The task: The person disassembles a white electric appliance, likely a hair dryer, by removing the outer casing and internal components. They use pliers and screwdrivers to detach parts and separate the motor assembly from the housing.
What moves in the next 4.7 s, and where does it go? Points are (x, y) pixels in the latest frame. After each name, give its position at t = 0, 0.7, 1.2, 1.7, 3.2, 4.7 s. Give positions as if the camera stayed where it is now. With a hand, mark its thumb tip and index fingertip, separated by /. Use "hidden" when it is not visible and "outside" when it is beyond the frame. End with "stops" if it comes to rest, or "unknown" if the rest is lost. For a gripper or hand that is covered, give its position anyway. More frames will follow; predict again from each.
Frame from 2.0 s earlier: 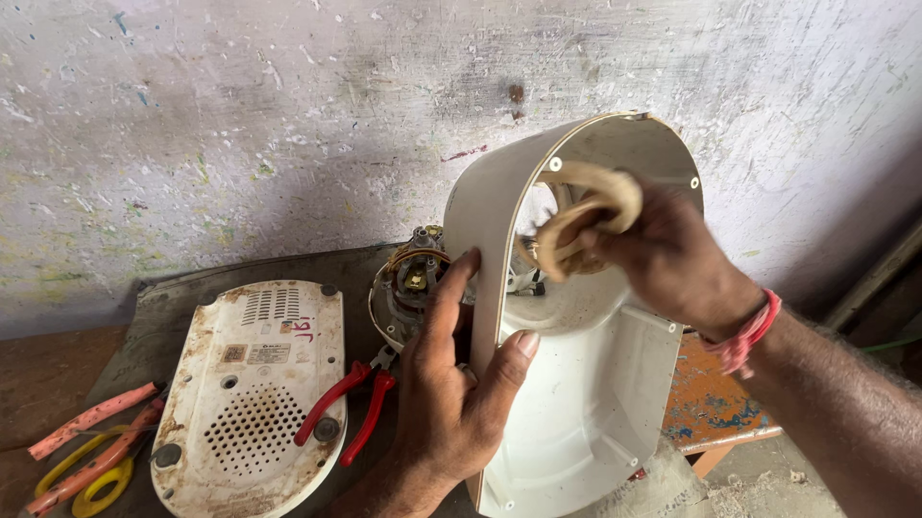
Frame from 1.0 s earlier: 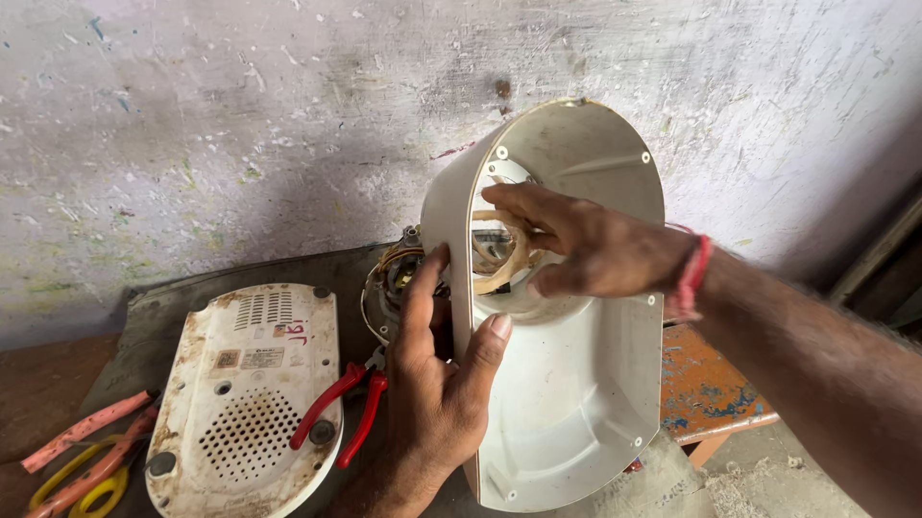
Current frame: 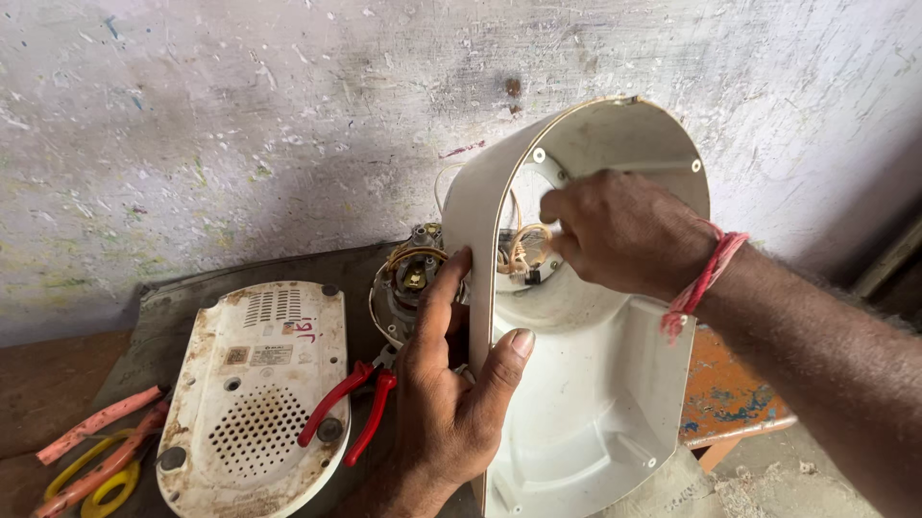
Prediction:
large white plastic outer casing: (576, 309) (585, 309) (631, 260) (744, 260) (88, 338) (95, 325)
left hand: (526, 335)/(475, 247) (505, 330)/(456, 248) (508, 322)/(460, 240) (462, 349)/(449, 300) (5, 410)/outside (106, 350)/(29, 354)
right hand: (557, 250)/(558, 233) (557, 224)/(555, 187) (729, 253)/(722, 228) (818, 246)/(802, 242) (610, 287)/(602, 289) (498, 344)/(497, 327)

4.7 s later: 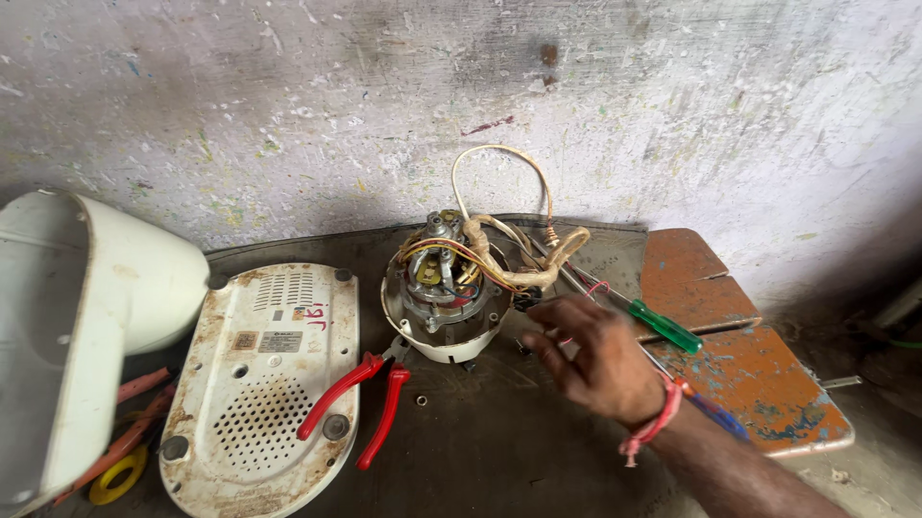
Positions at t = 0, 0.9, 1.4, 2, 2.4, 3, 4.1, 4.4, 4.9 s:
motor assembly with round white housing: (444, 291) (444, 291) (444, 291) (446, 280) (448, 273) (450, 281) (447, 289) (457, 287) (478, 296)
red-handled cutting pliers: (366, 391) (396, 376) (278, 293) (258, 305) stops
left hand: (129, 329)/(56, 329) (413, 407)/(379, 343) (297, 323)/(270, 284) (487, 320)/(393, 245) (471, 314)/(394, 209) (484, 329)/(397, 228) (465, 303)/(389, 229) (404, 272)/(419, 251) (404, 270)/(440, 267)
right hand: (534, 340)/(533, 321) (510, 268)/(504, 253) (507, 276)/(504, 263) (514, 277)/(519, 267) (510, 284)/(513, 266) (520, 276)/(517, 261) (537, 267)/(530, 261) (551, 303)/(529, 252) (521, 283)/(514, 237)

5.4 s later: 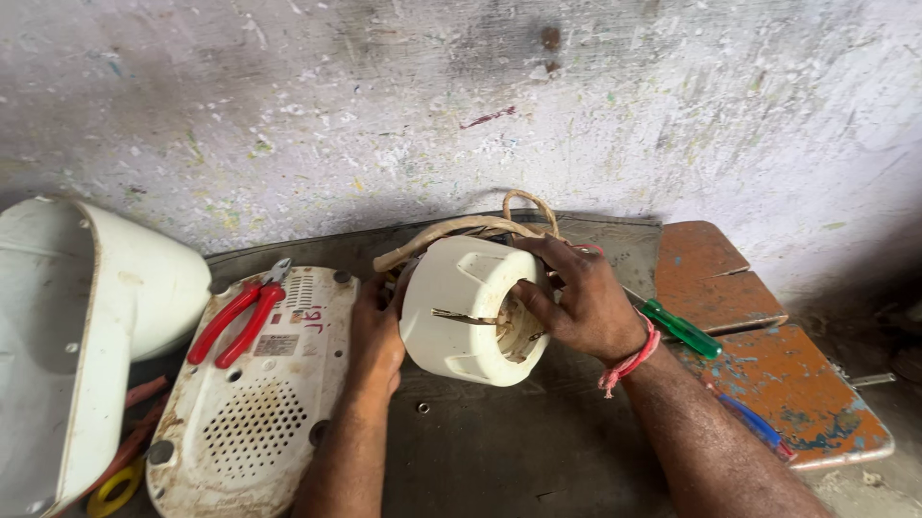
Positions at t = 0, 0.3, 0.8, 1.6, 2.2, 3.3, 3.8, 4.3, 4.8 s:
motor assembly with round white housing: (473, 308) (476, 308) (475, 304) (465, 317) (474, 313) (460, 323) (441, 314) (444, 304) (391, 334)
green-handled screwdriver: (663, 317) (663, 317) (663, 317) (663, 317) (657, 307) (586, 325) (583, 305) (605, 288) (557, 363)
left hand: (409, 271)/(404, 271) (411, 269)/(414, 265) (414, 268)/(419, 275) (406, 271)/(419, 266) (408, 271)/(414, 264) (392, 294)/(383, 275) (440, 308)/(378, 260) (451, 287)/(407, 225) (533, 390)/(521, 339)
right hand: (518, 288)/(515, 243) (537, 306)/(538, 294) (514, 340)/(503, 294) (490, 348)/(497, 324) (661, 326)/(668, 301) (583, 355)/(586, 316) (581, 331)/(577, 295) (615, 315)/(604, 275) (573, 375)/(553, 342)

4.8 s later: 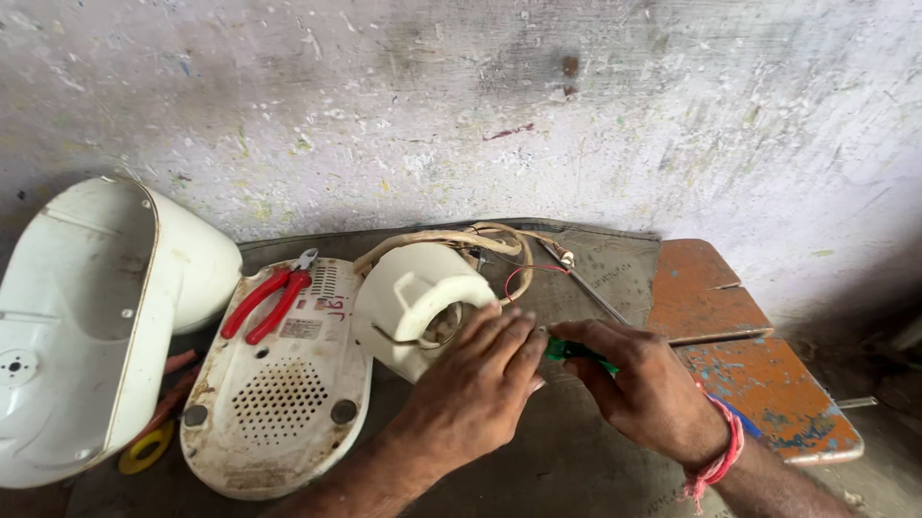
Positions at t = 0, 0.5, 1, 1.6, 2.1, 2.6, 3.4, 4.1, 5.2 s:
green-handled screwdriver: (565, 351) (560, 382) (610, 338) (559, 369) (561, 375) (559, 402) (511, 331) (520, 334) (540, 318)
left hand: (540, 376)/(533, 328) (548, 399)/(531, 390) (513, 353)/(499, 358) (480, 342)/(478, 331) (504, 364)/(499, 352) (538, 390)/(535, 384) (463, 292)/(441, 251) (458, 288)/(443, 247) (449, 302)/(447, 253)
right hand: (577, 365)/(561, 334) (558, 405)/(548, 372) (587, 360)/(593, 318) (550, 392)/(545, 354) (557, 398)/(557, 351) (561, 425)/(538, 401) (554, 374)/(526, 323) (541, 363)/(519, 314) (555, 343)/(556, 320)

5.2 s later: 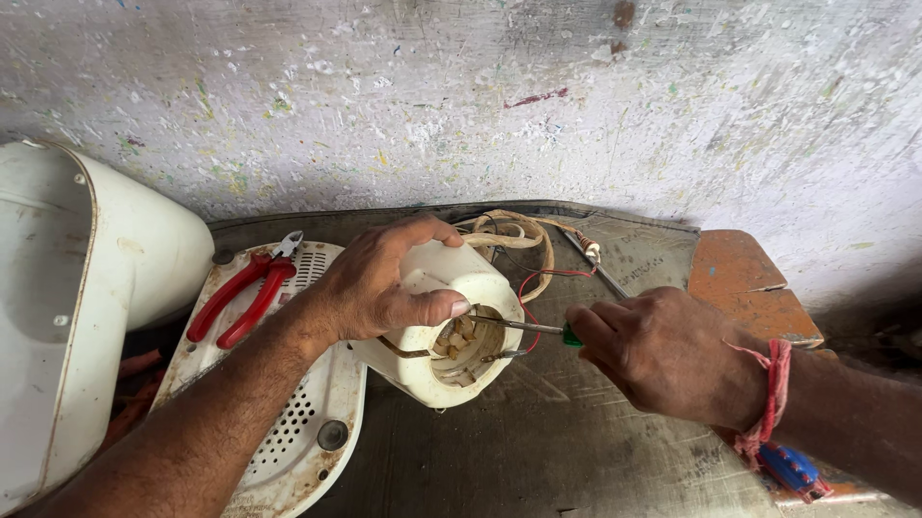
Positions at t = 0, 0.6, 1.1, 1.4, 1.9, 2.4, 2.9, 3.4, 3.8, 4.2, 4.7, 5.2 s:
motor assembly with round white housing: (444, 325) (444, 327) (451, 322) (448, 321) (485, 278) (486, 278) (537, 300) (535, 293) (542, 301) (541, 295) (515, 279) (512, 293)
green-handled screwdriver: (568, 334) (569, 333) (642, 395) (550, 342) (594, 262) (592, 254) (656, 301) (807, 239) (653, 187) (630, 211) (598, 212) (595, 230)
long screwdriver with blue and orange handle: (764, 449) (764, 449) (764, 449) (764, 449) (741, 426) (727, 411) (718, 401) (739, 350) (531, 290) (484, 269) (351, 139) (227, 185)
left hand: (457, 315)/(452, 249) (455, 319)/(454, 252) (457, 335)/(396, 219) (447, 339)/(370, 240) (437, 235)/(432, 234) (455, 229)/(407, 188) (544, 310)/(499, 227) (529, 288)/(522, 219) (559, 298)/(544, 257) (534, 242)/(520, 246) (370, 149)/(390, 177) (213, 199)/(184, 172)
right hand: (582, 360)/(583, 332) (581, 355)/(568, 314) (597, 404)/(617, 403) (521, 343)/(511, 313) (558, 265)/(573, 222) (558, 257)/(561, 227) (652, 320)/(659, 309) (741, 267)/(728, 258) (576, 202)/(582, 212) (571, 212)/(599, 189) (570, 241)/(597, 187) (564, 248)/(605, 195)

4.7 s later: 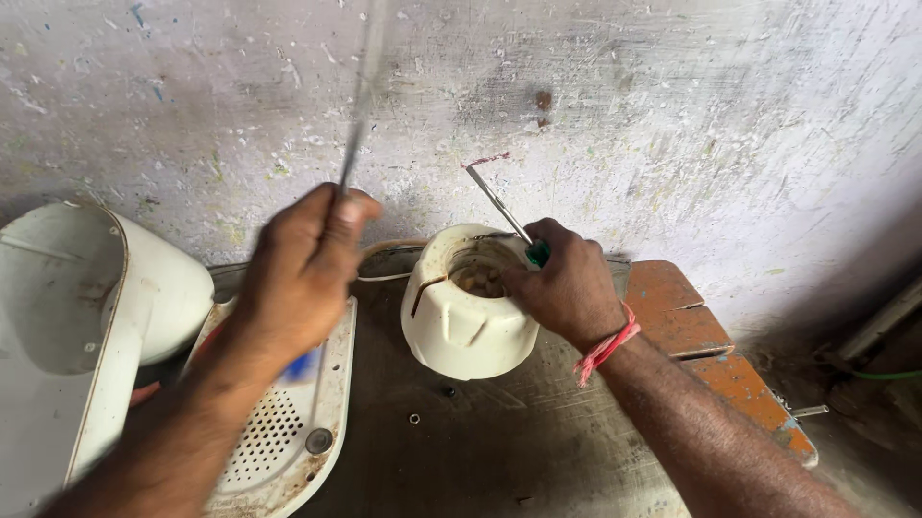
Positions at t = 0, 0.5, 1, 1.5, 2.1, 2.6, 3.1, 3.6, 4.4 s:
motor assembly with round white housing: (468, 302) (465, 313) (466, 312) (461, 311) (473, 331) (507, 424) (511, 431) (499, 386) (454, 315)
green-handled screwdriver: (533, 249) (531, 262) (526, 257) (518, 254) (570, 304) (623, 470) (612, 438) (580, 413) (545, 416)
long screwdriver with blue and orange handle: (340, 201) (261, 232) (355, 189) (347, 194) (342, 206) (234, 431) (390, 418) (440, 344) (382, 316)
left hand: (353, 208)/(368, 227) (237, 247)/(214, 228) (307, 198)/(254, 162) (307, 200)/(241, 171) (334, 226)/(255, 190) (415, 464)/(371, 435) (416, 470)/(376, 447) (501, 448)/(442, 353) (435, 328)/(396, 271)
right hand: (512, 272)/(532, 230) (507, 278)/(537, 236) (504, 277)/(519, 245) (493, 269)/(511, 246) (587, 325)/(572, 300) (629, 491)/(612, 454) (556, 445)/(557, 412) (544, 418)/(537, 400) (544, 435)/(536, 387)

